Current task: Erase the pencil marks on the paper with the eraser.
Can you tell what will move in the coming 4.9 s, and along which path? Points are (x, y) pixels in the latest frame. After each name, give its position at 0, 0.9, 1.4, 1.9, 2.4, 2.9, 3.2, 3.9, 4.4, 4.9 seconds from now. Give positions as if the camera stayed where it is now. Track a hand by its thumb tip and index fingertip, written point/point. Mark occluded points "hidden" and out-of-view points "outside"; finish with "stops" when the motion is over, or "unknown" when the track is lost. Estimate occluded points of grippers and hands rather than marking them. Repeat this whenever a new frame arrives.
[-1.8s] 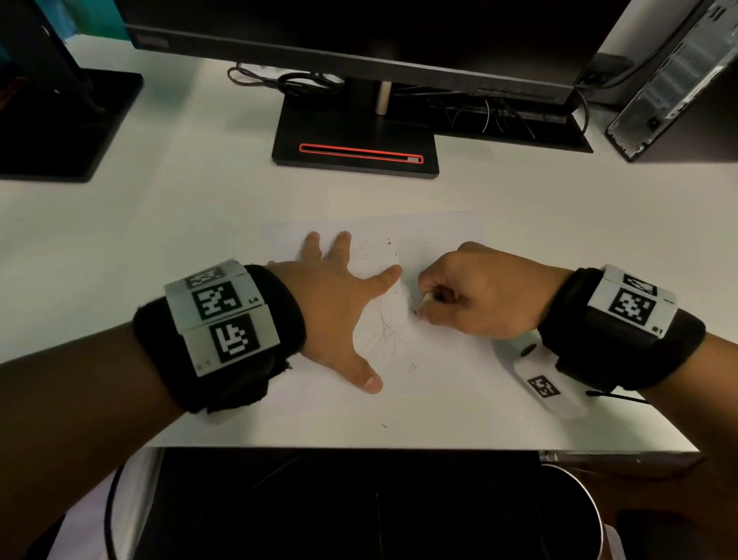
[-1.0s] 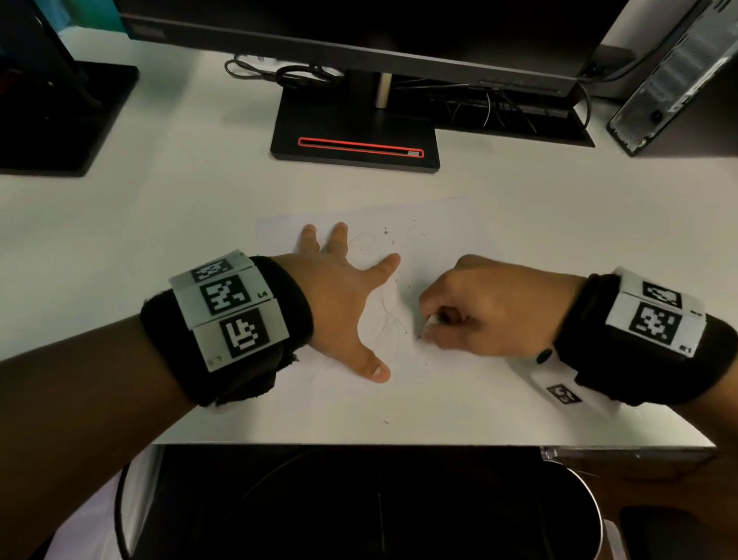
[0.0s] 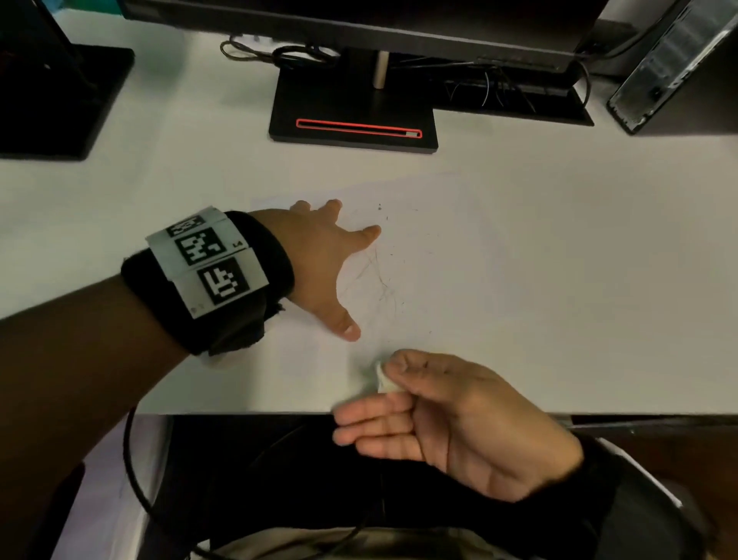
small white eraser: (386, 378) (398, 319) (395, 293) (390, 269) (383, 248) (383, 221) (551, 177) (470, 224) (518, 249) hidden
white paper sheet with pencil marks: (376, 277) (377, 285) (382, 293) (384, 307) (377, 306) (379, 303) (383, 301) (372, 300) stops
left hand: (355, 340)/(375, 225) (325, 340)/(371, 225) (308, 352)/(343, 218) (309, 372)/(339, 224) (309, 371)/(324, 215) (312, 370)/(313, 219) (309, 373)/(327, 222) (323, 349)/(340, 235) (359, 323)/(331, 249) (380, 311)/(369, 226)
right hand: (380, 368)/(379, 392) (401, 311)/(380, 331) (402, 279)/(353, 301) (387, 267)/(353, 291) (382, 242)/(354, 266) (382, 213)/(369, 230) (549, 171)/(530, 178) (471, 215)/(463, 230) (518, 245)/(497, 259) (406, 230)/(430, 251)

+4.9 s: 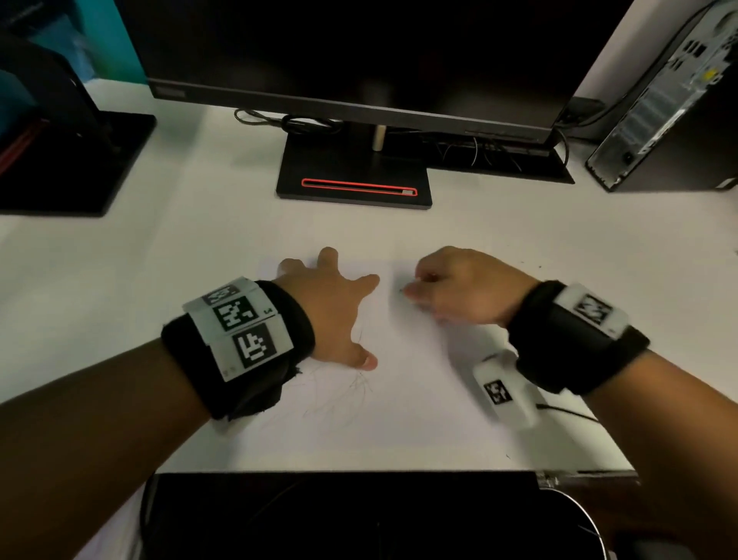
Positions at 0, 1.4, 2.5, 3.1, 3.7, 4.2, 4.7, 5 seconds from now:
small white eraser: hidden (411, 309) (445, 265) (513, 253) (396, 358) (405, 339) (400, 346) (404, 346)
white paper sheet with pencil marks: (371, 351) (365, 351) (356, 357) (367, 352) (369, 340) (373, 335) stops
left hand: (379, 363)/(369, 279) (378, 360)/(363, 272) (340, 391)/(323, 294) (340, 396)/(325, 293) (346, 419)/(363, 292) (352, 414)/(361, 290) stops
right hand: (404, 285)/(426, 305) (413, 300)/(441, 305) (440, 256)/(420, 269) (506, 243)/(501, 246) (401, 364)/(426, 369) (408, 345)/(433, 344) (399, 354)/(415, 358) (404, 351)/(426, 355)

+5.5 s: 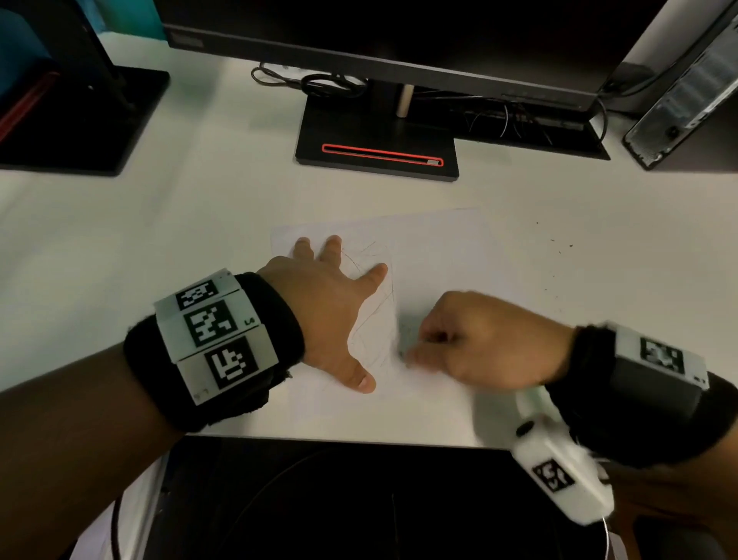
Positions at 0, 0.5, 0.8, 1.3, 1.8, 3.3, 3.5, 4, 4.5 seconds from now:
small white eraser: (405, 356) (394, 350) (388, 345) (386, 338) (388, 310) (398, 267) (386, 289) (381, 278) (383, 262)
left hand: (373, 385)/(381, 260) (372, 387)/(383, 261) (373, 386)/(383, 260) (374, 384)/(383, 259) (377, 382)/(384, 260) (381, 334)/(355, 254) (382, 334)/(356, 246) stops
right hand: (409, 341)/(458, 348) (399, 338)/(447, 348) (395, 333)/(441, 343) (390, 325)/(435, 333) (390, 302)/(434, 313) (402, 257)/(438, 274) (387, 280)/(431, 289) (384, 266)/(426, 278) (383, 255)/(424, 265)

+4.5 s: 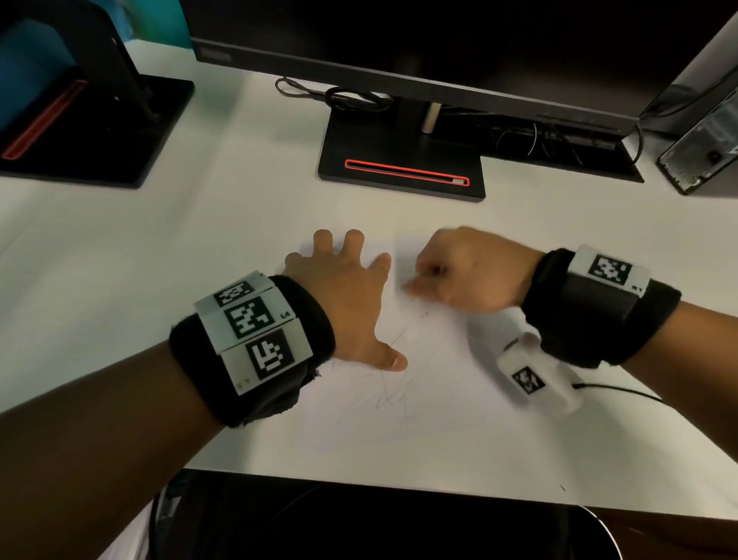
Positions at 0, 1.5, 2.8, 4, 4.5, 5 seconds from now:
small white eraser: (406, 288) (391, 264) (494, 276) (638, 280) (595, 264) (477, 247)
white paper sheet with pencil marks: (415, 329) (414, 327) (409, 339) (407, 353) stops
left hand: (404, 362)/(379, 263) (403, 360)/(361, 259) (395, 379)/(364, 262) (346, 386)/(350, 271) (347, 387)/(349, 272) (351, 387)/(340, 235)
right hand: (407, 280)/(450, 293) (393, 258)/(431, 271) (497, 279)/(537, 289) (629, 275)/(621, 289) (579, 261)/(568, 260) (469, 236)/(450, 239)

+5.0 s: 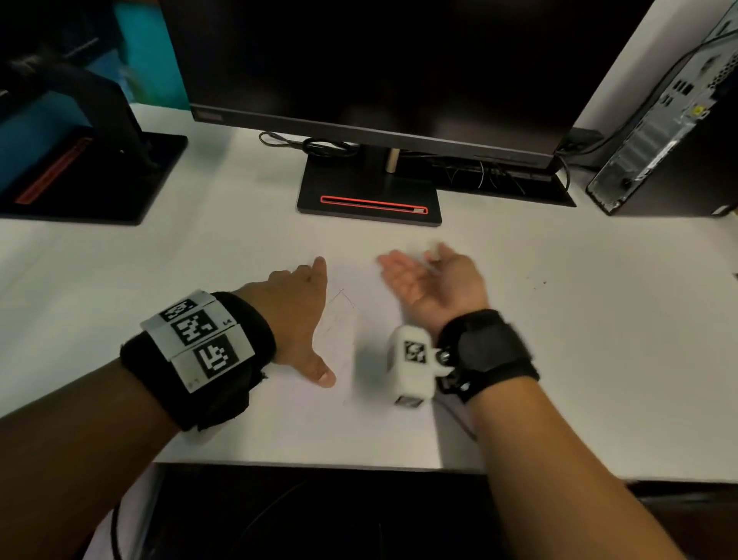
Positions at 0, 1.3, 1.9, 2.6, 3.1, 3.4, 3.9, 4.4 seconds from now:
small white eraser: (434, 261) (412, 343) (396, 329) (396, 342) (379, 335) (378, 323) (366, 337) (368, 306)
left hand: (330, 385)/(317, 256) (361, 401)/(350, 292) (367, 409)/(354, 290) (370, 407)/(351, 285) (369, 404)/(351, 285) (370, 405)/(351, 285) (367, 408)/(352, 287) (368, 406)/(331, 281)
right hand: (426, 253)/(411, 255) (415, 338)/(439, 358) (395, 334)/(418, 338) (394, 344)/(413, 346) (378, 339)/(398, 341) (379, 325)/(399, 327) (369, 340)/(387, 343) (369, 309)/(392, 312)

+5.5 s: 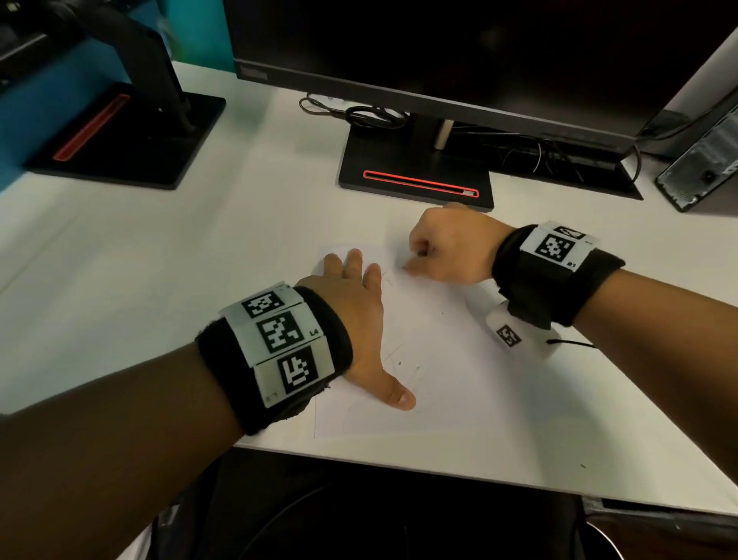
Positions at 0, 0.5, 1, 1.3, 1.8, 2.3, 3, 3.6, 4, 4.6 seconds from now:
small white eraser: (407, 266) (392, 286) (390, 303) (408, 331) (434, 344) (473, 337) (438, 355) (425, 337) (427, 370) (431, 397)
left hand: (411, 405)/(372, 265) (411, 404)/(373, 267) (410, 404)/(373, 267) (410, 404)/(373, 266) (409, 404)/(373, 264) (420, 394)/(372, 261) (416, 412)/(428, 297) (414, 426)/(429, 298) stops
right hand: (406, 260)/(438, 267) (390, 278)/(424, 283) (392, 297)/(425, 302) (408, 328)/(441, 329) (433, 338)/(462, 341) (468, 340)/(499, 346) (435, 346)/(470, 359) (421, 340)/(449, 352) (420, 374)/(449, 386) (426, 399)/(449, 406)

